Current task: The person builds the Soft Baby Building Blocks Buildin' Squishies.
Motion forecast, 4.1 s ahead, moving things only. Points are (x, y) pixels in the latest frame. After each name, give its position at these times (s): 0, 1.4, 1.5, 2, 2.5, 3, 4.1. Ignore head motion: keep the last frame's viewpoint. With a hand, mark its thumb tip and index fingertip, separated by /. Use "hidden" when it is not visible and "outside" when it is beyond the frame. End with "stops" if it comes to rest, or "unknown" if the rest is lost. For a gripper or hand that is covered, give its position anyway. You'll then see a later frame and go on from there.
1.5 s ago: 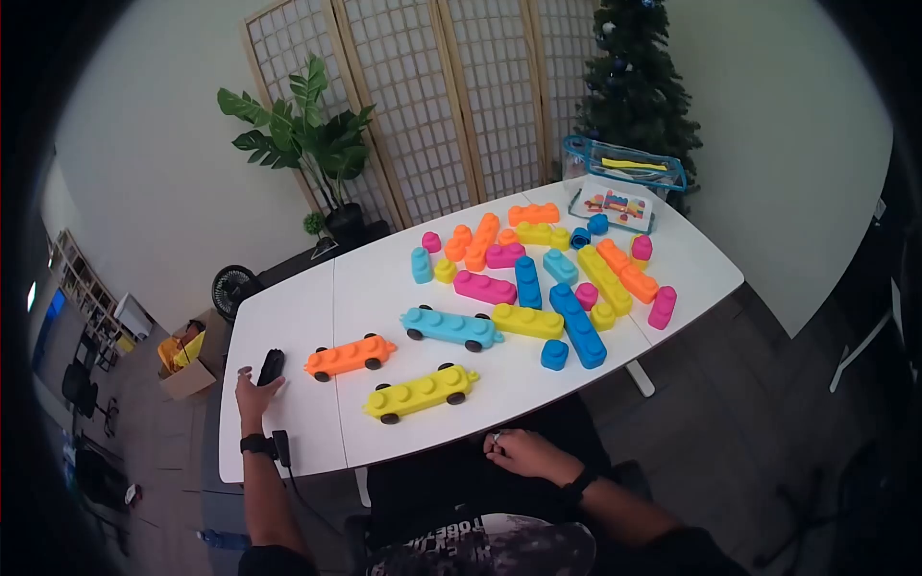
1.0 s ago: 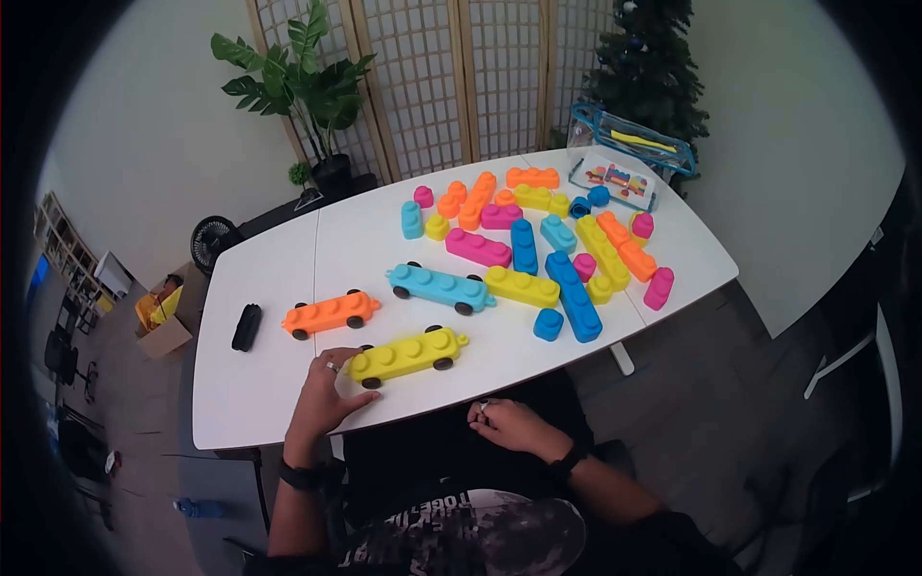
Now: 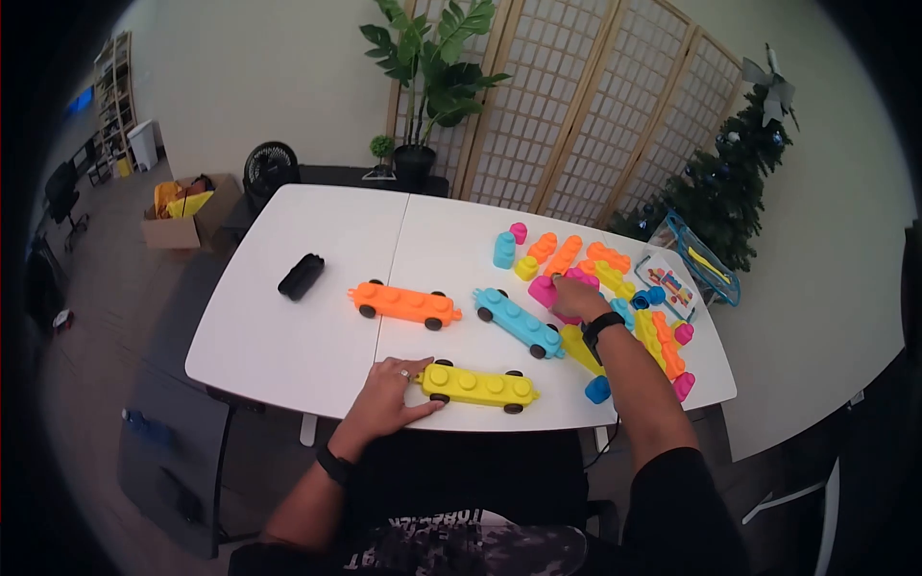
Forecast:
pink three-stud block: (547, 292) (513, 379) (517, 380) (524, 374) (527, 373) (524, 374) (507, 379)
pink single-stud block: (519, 232) (519, 232) (519, 232) (519, 232) (523, 231) (494, 306) (455, 369)
left hand: (441, 403)/(430, 357) (435, 408)/(428, 367) (436, 414)/(428, 369) (521, 232)/(526, 213) (520, 236)/(524, 226) (483, 326)/(499, 291) (455, 389)/(459, 355)
right hand: (553, 308)/(556, 286) (504, 398)/(505, 356) (509, 400)/(509, 357) (514, 398)/(518, 355) (516, 399)/(522, 352) (507, 397)/(520, 358) (495, 402)/(501, 364)

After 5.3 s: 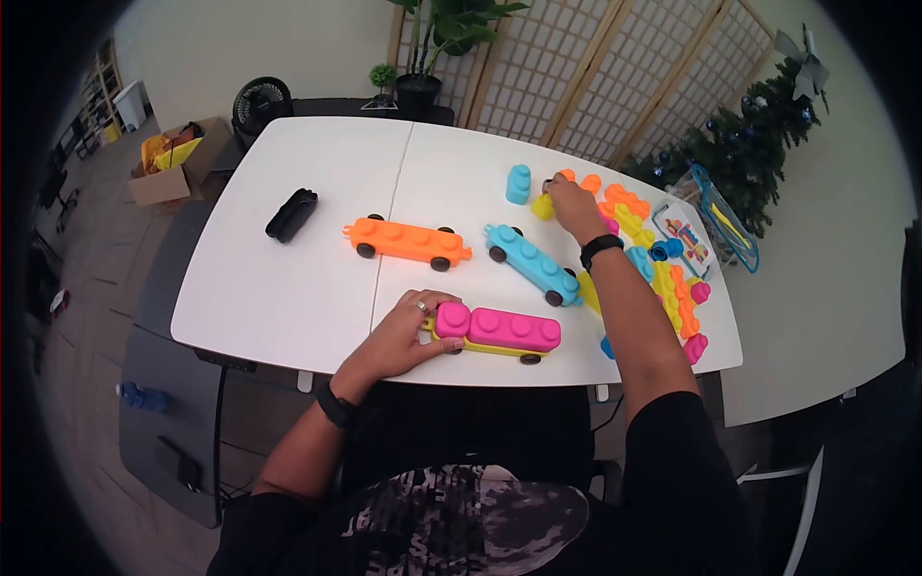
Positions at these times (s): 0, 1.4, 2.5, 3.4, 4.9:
pink three-stud block: (514, 330) hidden (502, 329) (489, 341) (495, 341)
pink single-stud block: (452, 320) (439, 317) stops
yellow single-stud block: (543, 206) (468, 312) stops
light blue two-stud block: (519, 183) (519, 183) (511, 181) (512, 322) (513, 323)
right hand: (555, 198)/(550, 192) (479, 320)/(480, 303) (507, 188)/(517, 164) (530, 344)/(502, 296) (564, 177)/(555, 168)

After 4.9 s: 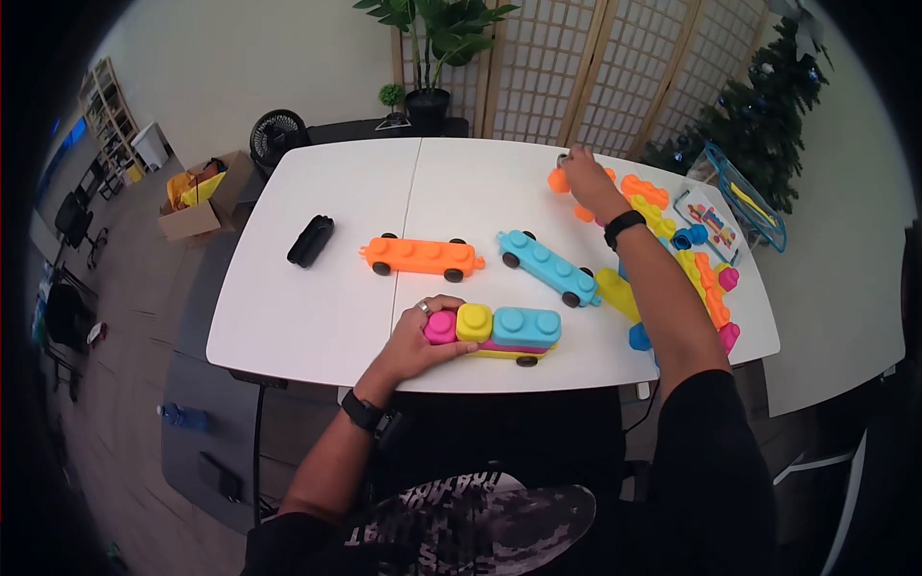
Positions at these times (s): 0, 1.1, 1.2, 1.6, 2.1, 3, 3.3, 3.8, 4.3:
yellow wheeled car base: (493, 354) (492, 353) (489, 353) (471, 350) (470, 351) (467, 345) stops
pink three-stud block: (507, 346) (504, 345) (501, 344) (483, 345) (482, 346) (481, 337) stops
pink single-stud block: (441, 325) (440, 323) (435, 324) (416, 323) (416, 322) stops
yellow single-stud block: (474, 321) (471, 318) (468, 319) (448, 321) (447, 321) (442, 311) stops
light blue two-stud block: (526, 327) (525, 334) (523, 328) (505, 327) (504, 328) (496, 328) (484, 330) (485, 332) (491, 327)
orange single-stud block: (559, 180) (511, 313) (507, 312) (486, 317) (486, 317) (475, 300) stops
orange single-stud block: (578, 176) (578, 176) (578, 176) (578, 176) (572, 164) (523, 315) (517, 316) (511, 307) (511, 303)
left hand: (475, 349)/(465, 314) (475, 348)/(466, 311) (468, 347)/(461, 309) (448, 350)/(440, 310) (447, 349)/(436, 312) (445, 340)/(437, 307) stops
right hand: (572, 174)/(562, 166) (523, 316)/(514, 289) (532, 261)/(529, 232) (588, 177)/(585, 166) (582, 160)/(575, 150) (536, 318)/(524, 291) (531, 332)/(521, 301) (506, 336)/(526, 295) (499, 345)/(516, 309)

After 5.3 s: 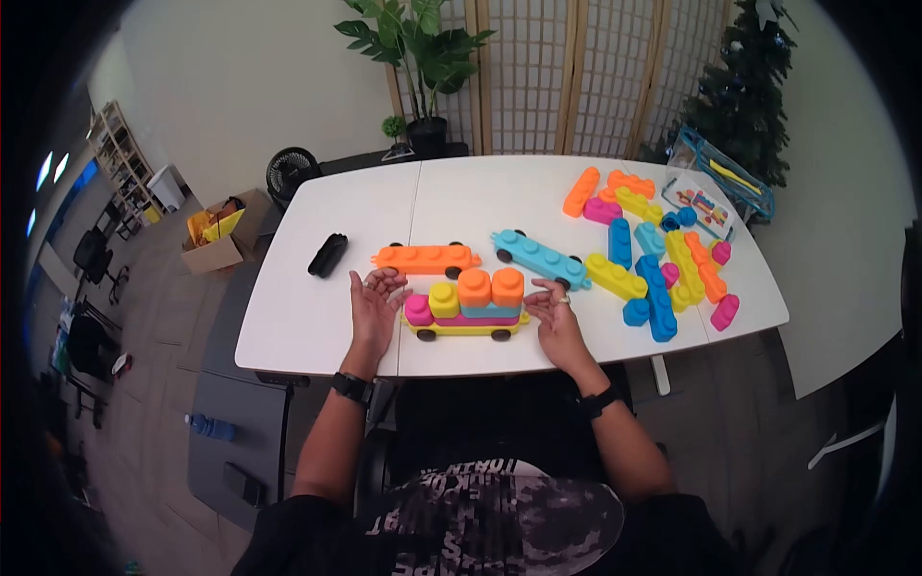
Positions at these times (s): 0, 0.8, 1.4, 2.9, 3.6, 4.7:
yellow wheeled car base: (464, 330) (455, 330) (449, 331) (423, 323) (406, 322) (425, 325)
orange wheeled car base: (425, 259) (425, 259) (425, 259) (425, 259) (418, 239) (424, 230)
pink three-stud block: (477, 320) (466, 322) (456, 325) (426, 317) (397, 313) (425, 318)
pink single-stud block: (418, 308) (408, 310) (399, 307) (378, 297) (336, 293) hidden
yellow single-stud block: (444, 300) (434, 300) (421, 302) (392, 292) hidden hidden
light blue two-stud block: (491, 310) (481, 311) (467, 317) (435, 308) (401, 305) (421, 308)
orange single-stud block: (474, 288) (464, 291) (447, 293) (418, 286) (385, 278) (384, 280)
orange single-stud block: (507, 287) (497, 290) (480, 297) (451, 289) (415, 283) (412, 289)
left hand: (350, 271)/(392, 272) (358, 269)/(389, 282) (386, 275)/(394, 283) (361, 267)/(357, 258) (427, 308)/(393, 267) (415, 301)/(385, 267)
right hand: (546, 326)/(532, 282) (522, 324)/(527, 298) (513, 329)/(517, 325) (502, 344)/(492, 318) (435, 263)/(440, 233) (422, 251)/(437, 222)

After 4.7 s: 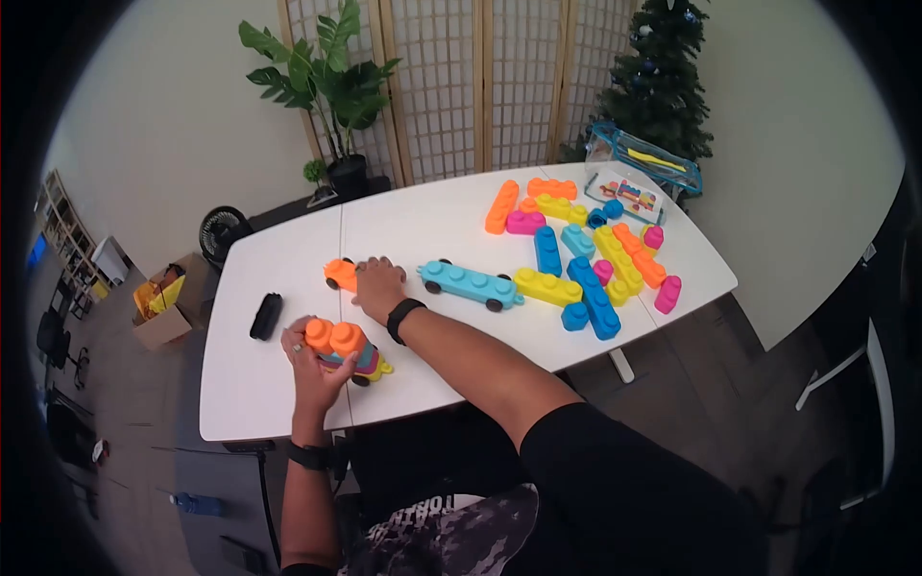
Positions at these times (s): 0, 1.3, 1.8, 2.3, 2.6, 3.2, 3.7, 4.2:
yellow wheeled car base: (367, 373) (375, 371) (380, 372) (414, 370) (417, 368) (412, 365) (419, 360) (376, 358)
light blue wheeled car base: (470, 284) (430, 262) stops
pink three-stud block: (366, 366) (373, 365) (386, 364) (414, 364) (420, 361) (420, 356) (425, 354) (381, 350)
pink single-stud block: hidden (301, 346) hidden hidden hidden (361, 345) (367, 342) (324, 338)
yellow single-stud block: hidden hidden hidden (368, 340) (381, 345) (381, 338) (387, 334) (340, 330)
light blue two-stud block: (360, 357) (359, 354) (372, 356) (418, 354) (422, 351) (428, 346) (433, 344) (386, 339)
orange single-stud block: (320, 336) (337, 332) (349, 333) (395, 333) (400, 330) (406, 327) (411, 324) (362, 319)
orange single-stud block: (347, 340) (368, 334) (380, 335) (428, 333) (434, 329) (440, 325) (445, 322) (393, 319)
left hand: (353, 352)/(318, 323) (380, 357)/(329, 315) (386, 360)/(338, 314) (400, 370)/(377, 320) (404, 368)/(386, 316) (394, 375)/(372, 335) (394, 370)/(379, 344) (342, 361)/(332, 341)
right hand: (353, 298)/(363, 266) (452, 306)/(443, 297) (460, 371)/(456, 337) (452, 368)/(461, 346) (466, 358)/(468, 357) (471, 346)/(478, 348) (475, 348)/(478, 342) (481, 359)/(468, 324)

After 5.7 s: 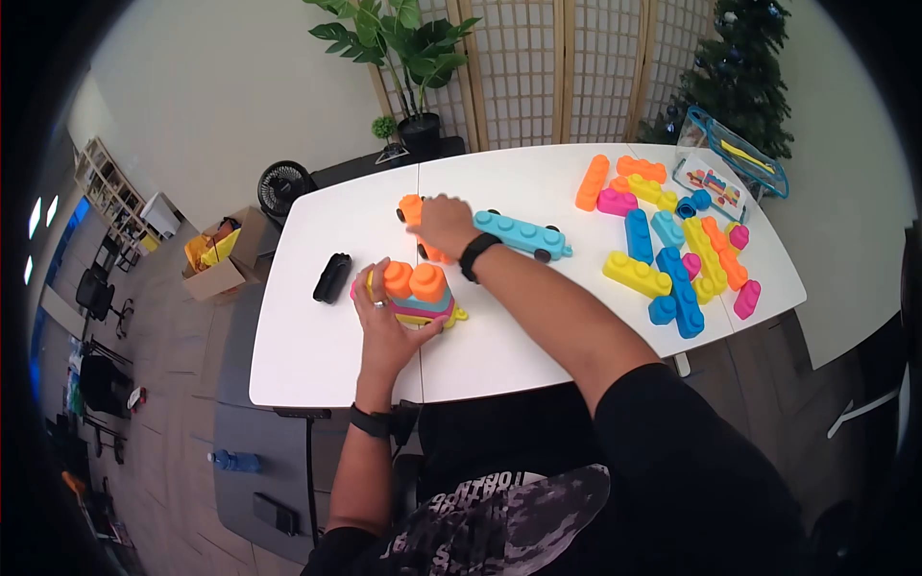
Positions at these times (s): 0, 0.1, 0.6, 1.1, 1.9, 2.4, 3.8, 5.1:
yellow wheeled car base: (421, 320) (415, 316) (423, 315) (442, 321) (449, 349) (456, 342) (445, 322) (453, 324)
light blue wheeled car base: (520, 235) (520, 235) (529, 266) (533, 319) (545, 319) (546, 325) (533, 331) (533, 331)
pink three-stud block: (421, 311) (416, 309) (421, 306) (438, 309) (451, 342) (465, 331) hidden (460, 313)
pink single-stud block: (356, 289) (352, 284) (358, 282) (374, 283) (378, 303) (381, 317) (369, 293) (377, 296)
yellow single-stud block: (372, 281) (366, 278) (375, 275) (391, 276) (393, 313) hidden hidden hidden
light blue two-stud block: (422, 302) (417, 299) (424, 296) (442, 299) (448, 331) hidden hidden hidden
orange single-stud block: (398, 279) (393, 275) (400, 270) (418, 271) (423, 305) hidden hidden hidden
orange single-stud block: (428, 282) (423, 280) (429, 274) (447, 277) (456, 307) (450, 300) (443, 293) (438, 289)
long orange four-stud block: (592, 181) (592, 181) (592, 181) (592, 181) (592, 181) (592, 181) (562, 184) (533, 321)
left hand: (442, 319)/(388, 259) (436, 317)/(385, 256) (439, 319)/(390, 249) (462, 318)/(410, 249) (448, 348)/(406, 287) (472, 307)/(451, 285) (462, 306)/(437, 284) (459, 301)/(438, 260)
right hand: (416, 229)/(429, 217) (439, 224)/(461, 204) (543, 288)/(540, 256) (547, 336)/(541, 301) (560, 334)/(539, 304) (557, 346)/(541, 303) (561, 188)/(568, 178) (564, 347)/(538, 310)

